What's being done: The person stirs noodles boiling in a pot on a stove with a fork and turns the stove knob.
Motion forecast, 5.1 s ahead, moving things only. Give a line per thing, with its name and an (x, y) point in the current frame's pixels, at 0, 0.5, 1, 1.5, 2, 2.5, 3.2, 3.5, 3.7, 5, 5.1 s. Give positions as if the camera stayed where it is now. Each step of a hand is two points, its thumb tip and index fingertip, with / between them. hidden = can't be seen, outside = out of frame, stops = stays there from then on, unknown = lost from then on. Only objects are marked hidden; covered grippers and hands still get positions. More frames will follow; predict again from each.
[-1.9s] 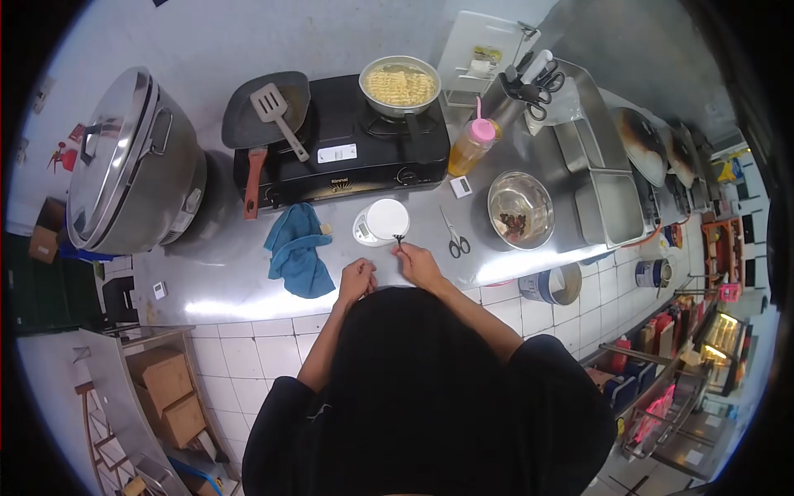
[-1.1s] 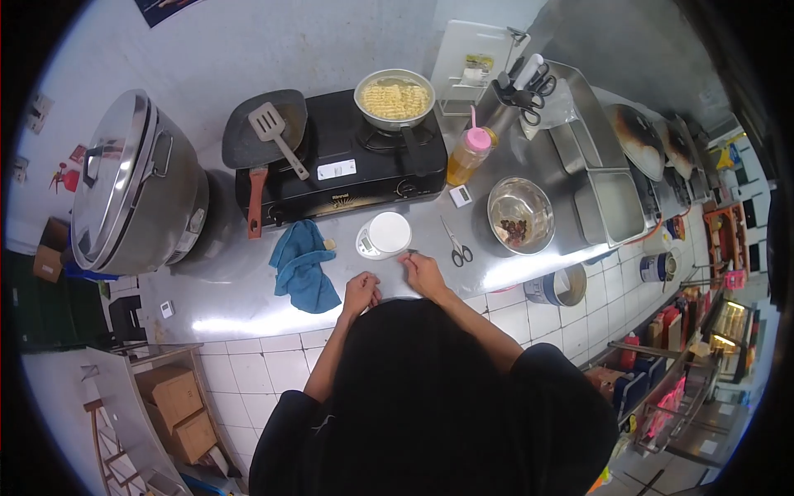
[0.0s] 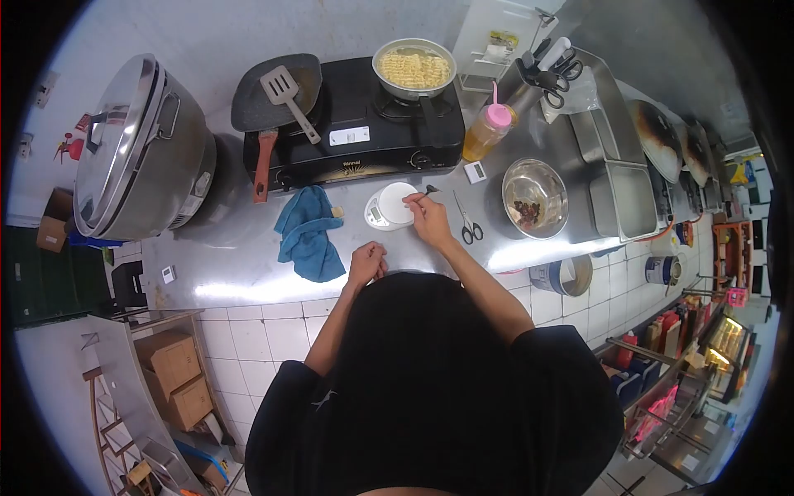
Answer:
metal fork: (422, 196) (429, 207) (431, 208) (436, 211) (442, 225) (440, 216) (490, 229) (509, 234) (511, 241) (471, 235) (467, 234)
left hand: (381, 247)/(386, 254) (380, 245)/(385, 252) (382, 247)/(387, 252) (387, 242)/(392, 228) (386, 241)/(389, 237) (384, 241)/(383, 236) (462, 263)/(461, 259) (516, 412)/(541, 430) (508, 435)/(543, 470) (430, 229)/(427, 233) (421, 242)/(415, 248)
right hand: (414, 203)/(409, 201) (416, 215)/(411, 213) (414, 209)/(408, 208) (420, 221)/(415, 222) (421, 224)/(415, 224) (420, 219)/(415, 220) (446, 241)/(444, 244) (495, 233)/(491, 230) (494, 239)/(489, 235) (460, 243)/(454, 243) (448, 243)/(444, 240)

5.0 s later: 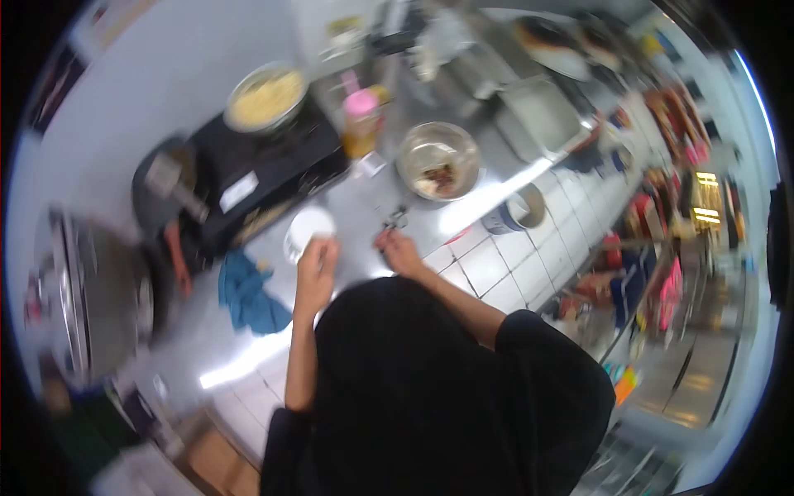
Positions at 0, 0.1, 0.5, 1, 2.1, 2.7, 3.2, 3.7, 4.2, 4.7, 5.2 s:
metal fork: (391, 227) (386, 228) (366, 232) (335, 239) (317, 237) (320, 237) (314, 250) (315, 250) (322, 240) (317, 246) (311, 254)
left hand: (334, 248)/(334, 252) (341, 259)/(340, 266) (342, 262)/(346, 268) (340, 266)/(344, 269) (330, 275)/(326, 276) (326, 274)/(322, 271) (329, 279)/(325, 277) (331, 282)/(327, 279) (325, 276)/(323, 271) stops
right hand: (383, 239)/(379, 242) (370, 245)/(366, 245) (351, 260)/(349, 256) (344, 268)/(345, 266) (329, 264)/(334, 265) (327, 264)/(334, 270) (332, 272)/(334, 276) (334, 272)/(338, 279) (329, 267)/(334, 272) stops

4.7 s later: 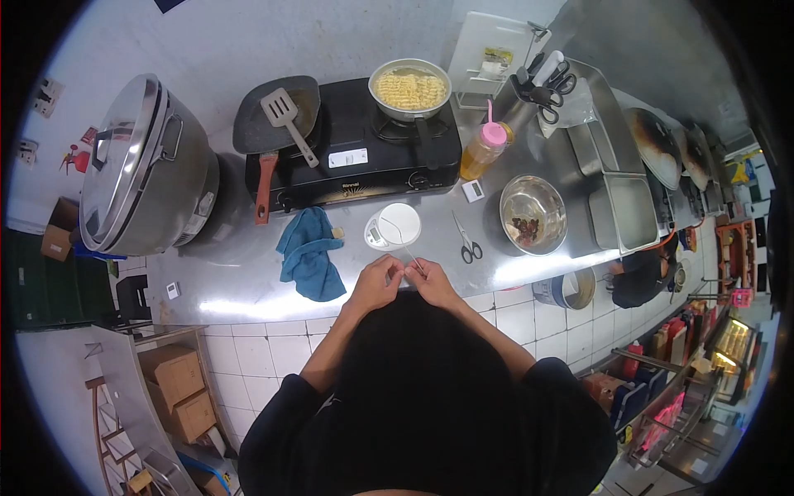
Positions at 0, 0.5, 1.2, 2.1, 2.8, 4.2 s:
metal fork: (402, 242) (395, 246) (400, 242) (407, 243) (397, 250) (383, 251)

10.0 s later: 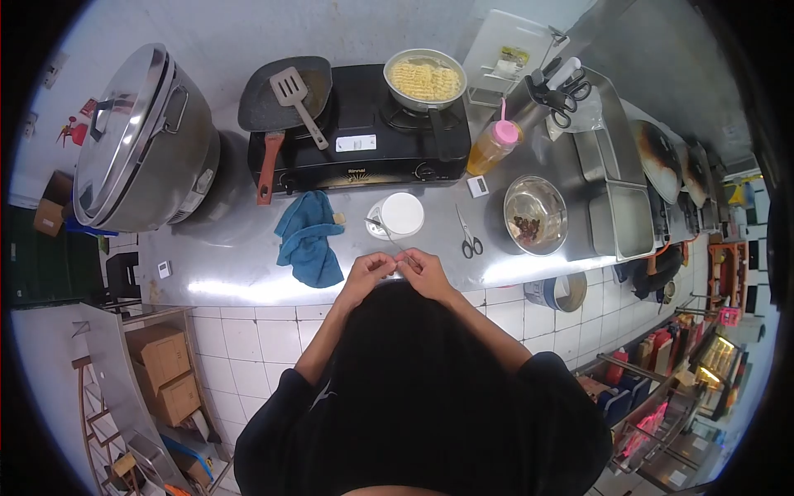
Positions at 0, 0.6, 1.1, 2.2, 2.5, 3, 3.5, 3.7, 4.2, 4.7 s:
metal fork: (391, 239) (380, 251) (387, 250) (387, 248) (384, 250) (384, 247) (385, 245) (386, 244) (394, 247) (419, 188)
left hand: (393, 264)/(395, 266) (393, 271)/(393, 275) (402, 273)/(400, 273) (393, 266)/(396, 269) (390, 264)/(394, 267) (387, 262)/(392, 263) (380, 248)/(381, 265) (381, 249)/(381, 265) (316, 319)/(312, 317) (376, 256)/(378, 249)
right hand: (399, 264)/(398, 260) (396, 273)/(401, 265) (401, 270)/(405, 268) (398, 268)/(400, 265) (399, 268)/(396, 264) (399, 267)/(392, 259) (400, 265)/(393, 258) (400, 264)/(394, 258) (403, 262)/(397, 257) (434, 214)/(432, 202)

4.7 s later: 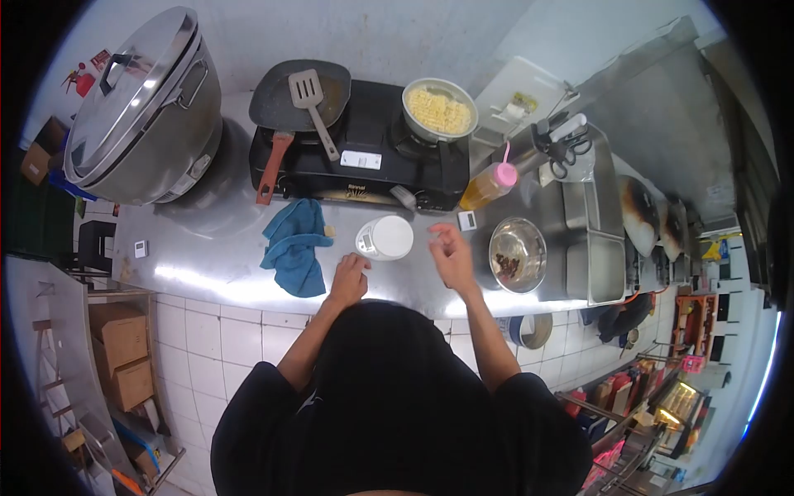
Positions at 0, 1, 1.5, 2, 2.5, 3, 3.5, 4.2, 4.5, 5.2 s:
metal fork: (419, 216) (459, 99) (466, 118) (469, 113) (463, 124) (434, 115) (461, 119) (463, 97) (445, 92) (461, 124)
right hand: (430, 243)/(429, 231) (472, 108)/(473, 108) (473, 120)/(474, 126) (483, 117)/(484, 117) (478, 124)/(477, 124) (446, 112)/(444, 111) (477, 120)/(473, 119) (480, 102)/(480, 102) (457, 93)/(457, 94) (475, 119)/(476, 119)

